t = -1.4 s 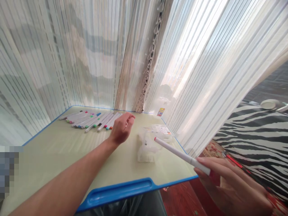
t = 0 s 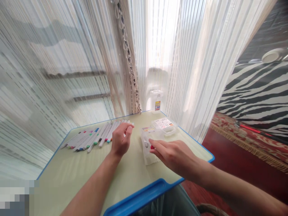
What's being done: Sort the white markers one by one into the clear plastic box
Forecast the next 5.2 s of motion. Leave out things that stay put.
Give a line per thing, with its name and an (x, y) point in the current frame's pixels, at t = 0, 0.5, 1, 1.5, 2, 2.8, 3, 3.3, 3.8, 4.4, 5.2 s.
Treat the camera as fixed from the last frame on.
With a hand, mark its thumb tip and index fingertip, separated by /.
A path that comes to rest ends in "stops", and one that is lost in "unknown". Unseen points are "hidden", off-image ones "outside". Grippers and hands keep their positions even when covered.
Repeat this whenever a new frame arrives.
white marker with teal cap: (130, 133) (130, 133) (130, 133) (130, 133) (130, 133) (130, 133) (130, 133) (132, 134) (135, 124) (135, 120) (133, 121)
left hand: (130, 127)/(134, 130) (130, 127)/(134, 129) (130, 127)/(134, 128) (130, 127)/(134, 127) (126, 126)/(129, 125) (129, 135)/(127, 137) (130, 137)/(127, 139) (130, 137)/(128, 140) (130, 130)/(130, 131) (130, 123)/(128, 124) (122, 125)/(124, 124)
right hand: (151, 151)/(149, 143) (154, 153)/(150, 141) (154, 154)/(149, 140) (156, 155)/(149, 139) (154, 104)/(151, 104) (147, 119)/(145, 120) (147, 119)/(145, 120) (147, 119)/(145, 120) (146, 115)/(144, 116) (144, 115)/(144, 116) (141, 119)/(142, 117)

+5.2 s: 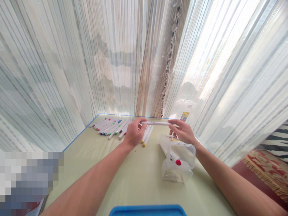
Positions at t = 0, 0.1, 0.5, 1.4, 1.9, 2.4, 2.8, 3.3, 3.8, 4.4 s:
left hand: (146, 124)/(147, 123) (146, 124)/(147, 123) (148, 125)/(148, 124) (151, 125)/(151, 125) (154, 124)/(152, 123) (147, 119)/(150, 119) (154, 123)/(151, 123) stops
right hand: (168, 125)/(167, 123) (168, 125)/(167, 123) (168, 125)/(168, 122) (168, 125)/(166, 124) (170, 124)/(167, 122) (175, 117)/(167, 119) (170, 122)/(167, 124) (169, 123)/(167, 124) (168, 125)/(166, 124) (167, 125)/(167, 123)

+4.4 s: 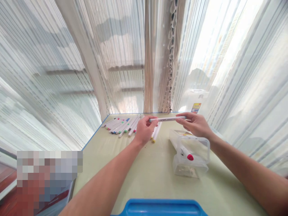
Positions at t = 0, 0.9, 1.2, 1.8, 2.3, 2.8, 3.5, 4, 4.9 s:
left hand: (159, 120)/(158, 119) (151, 119)/(155, 118) (152, 119)/(155, 118) (158, 120)/(155, 120) (159, 120)/(156, 120) (158, 120)/(157, 119) (158, 120)/(156, 120) (159, 119)/(157, 122) (161, 121)/(156, 119)

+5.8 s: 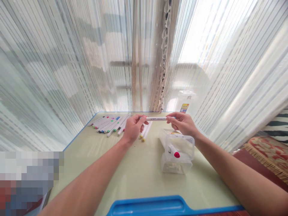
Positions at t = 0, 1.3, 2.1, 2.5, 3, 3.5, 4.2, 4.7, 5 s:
left hand: (147, 117)/(148, 118) (149, 120)/(148, 118) (148, 118)/(148, 118) (147, 118)/(148, 117) (148, 120)/(148, 117) (147, 118)/(148, 117) (141, 115)/(147, 115) stops
right hand: (166, 117)/(166, 118) (168, 116)/(167, 116) (168, 115)/(167, 116) (168, 116)/(167, 115) (168, 117)/(167, 115) (169, 116)/(168, 115) (172, 112)/(167, 113) stops

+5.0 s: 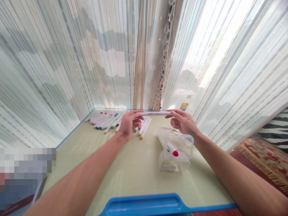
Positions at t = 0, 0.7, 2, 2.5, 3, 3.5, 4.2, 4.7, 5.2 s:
left hand: (141, 114)/(144, 113) (141, 114)/(144, 113) (141, 114)/(143, 111) (150, 117)/(145, 116) (145, 114)/(145, 113) (141, 113)/(144, 112) (145, 114)/(145, 113) (143, 112)/(145, 114) (148, 115)/(145, 115)
right hand: (171, 112)/(167, 112) (169, 114)/(167, 112) (170, 112)/(166, 112) (165, 118)/(167, 117) (168, 113)/(167, 114) (171, 111)/(167, 112) (170, 112)/(166, 112) (169, 113)/(166, 112) (168, 114)/(167, 115)

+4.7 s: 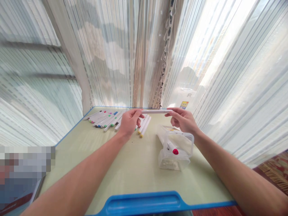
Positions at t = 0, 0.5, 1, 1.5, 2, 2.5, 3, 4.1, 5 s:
left hand: (143, 110)/(144, 112) (148, 114)/(145, 114) (149, 116)/(146, 113) (150, 117)/(145, 115) (149, 116)/(147, 115) (149, 115)/(150, 116) (151, 117)/(150, 116) (146, 113)/(149, 115) (148, 115)/(148, 113)
right hand: (169, 111)/(166, 110) (168, 112)/(167, 113) (169, 111)/(168, 114) (165, 117)/(166, 114) (165, 117)/(167, 116) (167, 114)/(169, 116) (166, 115)/(166, 115) (168, 112)/(165, 114) (166, 114)/(165, 113)

